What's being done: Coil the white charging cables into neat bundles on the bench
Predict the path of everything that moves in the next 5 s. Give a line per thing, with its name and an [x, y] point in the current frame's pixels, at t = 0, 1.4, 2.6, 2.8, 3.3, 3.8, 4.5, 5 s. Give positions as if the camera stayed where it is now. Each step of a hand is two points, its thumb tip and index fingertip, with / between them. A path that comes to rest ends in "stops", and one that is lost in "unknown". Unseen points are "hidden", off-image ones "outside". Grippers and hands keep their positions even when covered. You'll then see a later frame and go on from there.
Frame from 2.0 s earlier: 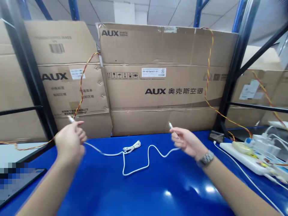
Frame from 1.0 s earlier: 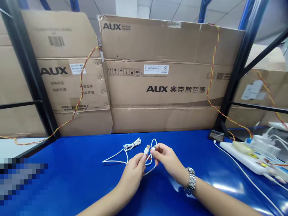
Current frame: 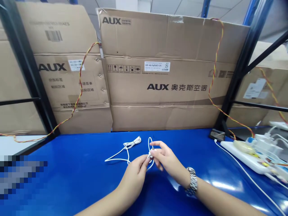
white charging cable: [135, 157] [158, 132] [148, 162] [143, 160] [141, 162] [134, 163] [144, 152] [140, 157]
left hand: [151, 157]/[159, 161] [127, 139]/[127, 141] [143, 152]/[140, 153] [134, 147]/[132, 146] [147, 157]/[146, 151] [126, 132]/[121, 146] [151, 153]/[145, 161] [151, 154]/[144, 154]
right hand: [151, 150]/[151, 147] [196, 122]/[195, 126] [146, 176]/[140, 153] [145, 166]/[143, 171] [144, 169]/[145, 175] [146, 163]/[154, 169] [150, 149]/[153, 160] [145, 160]/[147, 167]

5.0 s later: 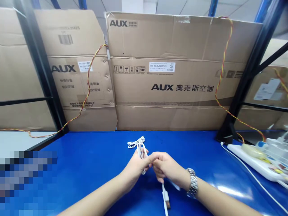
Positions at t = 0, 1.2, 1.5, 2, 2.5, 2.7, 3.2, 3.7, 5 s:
white charging cable: [144, 156] [136, 162] [143, 166] [150, 161] [147, 156] [144, 153] [146, 154] [144, 152] [146, 154]
black twist tie: hidden hidden hidden hidden hidden hidden hidden [153, 150] [146, 155]
left hand: [155, 154]/[148, 154] [138, 136]/[133, 151] [152, 153]/[152, 168] [154, 172]/[152, 161] [156, 162]/[150, 166] [155, 157]/[147, 161] [158, 160]/[149, 163] [152, 151]/[149, 159] [144, 144]/[152, 157]
right hand: [149, 159]/[151, 166] [153, 157]/[154, 157] [151, 158]/[151, 156] [147, 161]/[148, 158] [162, 142]/[162, 145] [163, 142]/[165, 142] [167, 142]/[165, 144] [156, 147]/[155, 151] [148, 158]/[149, 161]

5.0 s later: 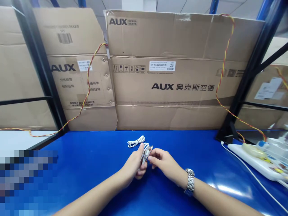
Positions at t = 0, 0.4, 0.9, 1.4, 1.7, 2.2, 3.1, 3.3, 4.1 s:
white charging cable: [145, 154] [147, 153] [156, 159] [161, 173] [162, 173] [154, 165] [157, 166] [153, 170] [155, 170]
black twist tie: [146, 155] [144, 154] [144, 162] hidden hidden hidden hidden hidden hidden
left hand: [144, 143]/[151, 156] [153, 152]/[153, 164] [157, 163]/[163, 163] [163, 183]/[165, 172] [163, 182]/[166, 162] [160, 167]/[157, 165] [158, 165]/[155, 175] [159, 162]/[155, 170] [162, 179]/[157, 169]
right hand: [148, 158]/[149, 160] [148, 159]/[151, 162] [156, 161]/[153, 160] [155, 162]/[158, 164] [155, 162]/[158, 164] [156, 155]/[159, 158] stops

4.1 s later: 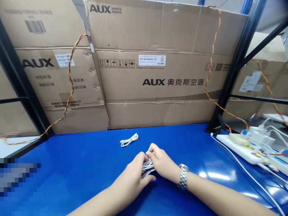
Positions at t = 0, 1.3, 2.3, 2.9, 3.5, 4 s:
white charging cable: [148, 168] [145, 172] [137, 164] [142, 172] [140, 170] [145, 149]
black twist tie: hidden hidden [142, 157] [145, 168] [143, 166] hidden
left hand: [154, 177]/[149, 167] [146, 167]/[146, 172] [143, 155]/[138, 157] [144, 168]/[140, 170] [146, 162]/[141, 163] [144, 151]/[145, 149]
right hand: [148, 152]/[149, 157] [148, 158]/[148, 160] [145, 156]/[144, 159] [146, 169]/[145, 166] [144, 173]/[145, 168] [148, 150]/[147, 153]

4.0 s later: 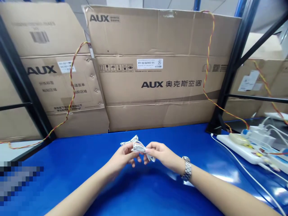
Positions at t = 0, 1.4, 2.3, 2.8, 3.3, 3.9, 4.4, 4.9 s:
white charging cable: [143, 151] [139, 157] [148, 144] [153, 144] stops
white charging cable: [129, 141] [129, 141] [127, 143] [133, 152] [134, 156] [136, 156] [133, 155] [135, 153]
left hand: [142, 153]/[144, 150] [144, 153]/[140, 159] [125, 148]/[127, 145] [133, 154]/[133, 155] [135, 150]/[136, 156] [141, 158]/[143, 155] [139, 153]/[137, 157] [137, 149]/[135, 152]
right hand: [146, 151]/[146, 155] [143, 160]/[144, 160] [147, 148]/[145, 145] [139, 154]/[140, 154] [139, 159]/[135, 152] [141, 155]/[141, 155] [142, 157]/[142, 160] [145, 153]/[142, 157]

